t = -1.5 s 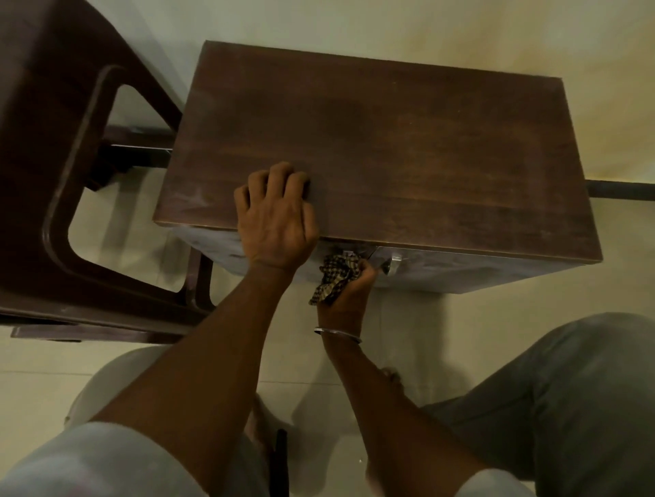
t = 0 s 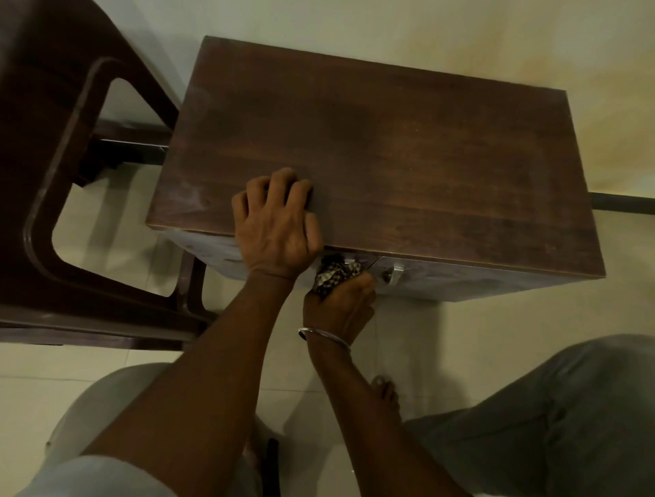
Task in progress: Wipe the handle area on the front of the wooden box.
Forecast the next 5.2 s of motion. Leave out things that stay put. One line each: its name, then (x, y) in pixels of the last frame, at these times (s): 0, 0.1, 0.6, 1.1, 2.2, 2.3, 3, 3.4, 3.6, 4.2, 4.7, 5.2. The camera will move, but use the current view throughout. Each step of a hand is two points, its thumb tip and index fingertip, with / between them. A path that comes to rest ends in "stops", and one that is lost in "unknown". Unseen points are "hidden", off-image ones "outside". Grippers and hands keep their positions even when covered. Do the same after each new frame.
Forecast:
black and white checkered rag: (335, 275) (335, 276) (337, 277) (367, 290) (378, 293) (380, 293) (381, 290) (380, 282) (378, 283) (383, 280) (383, 289) (430, 303)
left hand: (306, 212)/(300, 192) (307, 211)/(300, 192) (307, 212)/(301, 192) (307, 214)/(302, 194) (361, 224)/(355, 200) (360, 224)/(356, 201) (362, 222)/(356, 199) (361, 222)/(355, 198) (362, 222)/(356, 196) (364, 221)/(357, 196) (366, 220)/(358, 195) (357, 226)/(354, 192)
right hand: (324, 285)/(354, 275) (325, 280)/(353, 271) (329, 283)/(355, 274) (358, 303)/(384, 290) (378, 282)/(391, 277) (382, 283)/(393, 278) (373, 280)/(393, 272) (369, 283)/(395, 274) (371, 278)/(395, 271) (374, 279)/(398, 271) (377, 281)/(392, 270) (405, 321)/(436, 296)

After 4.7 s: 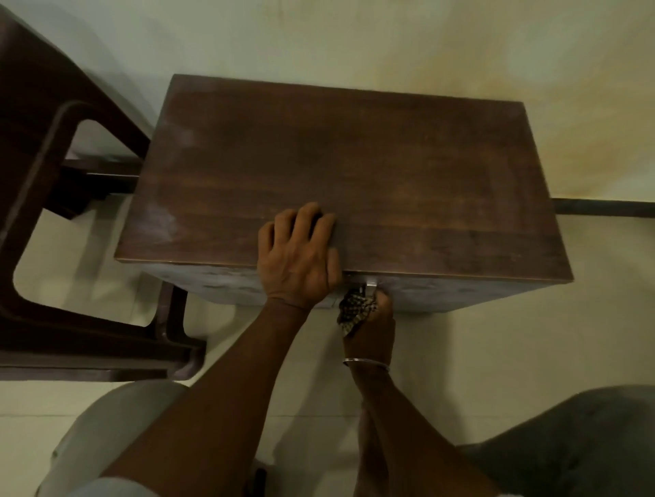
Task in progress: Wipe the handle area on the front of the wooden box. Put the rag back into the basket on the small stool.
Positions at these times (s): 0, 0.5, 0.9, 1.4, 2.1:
black and white checkered rag: (357, 308) (398, 322) (417, 280) (207, 118) outside
left hand: (329, 243)/(322, 219) (313, 251)/(312, 218) (296, 284)/(306, 242) outside unknown
right hand: (351, 301)/(366, 289) (375, 341)/(404, 314) (408, 305)/(433, 263) (203, 165)/(228, 55) outside

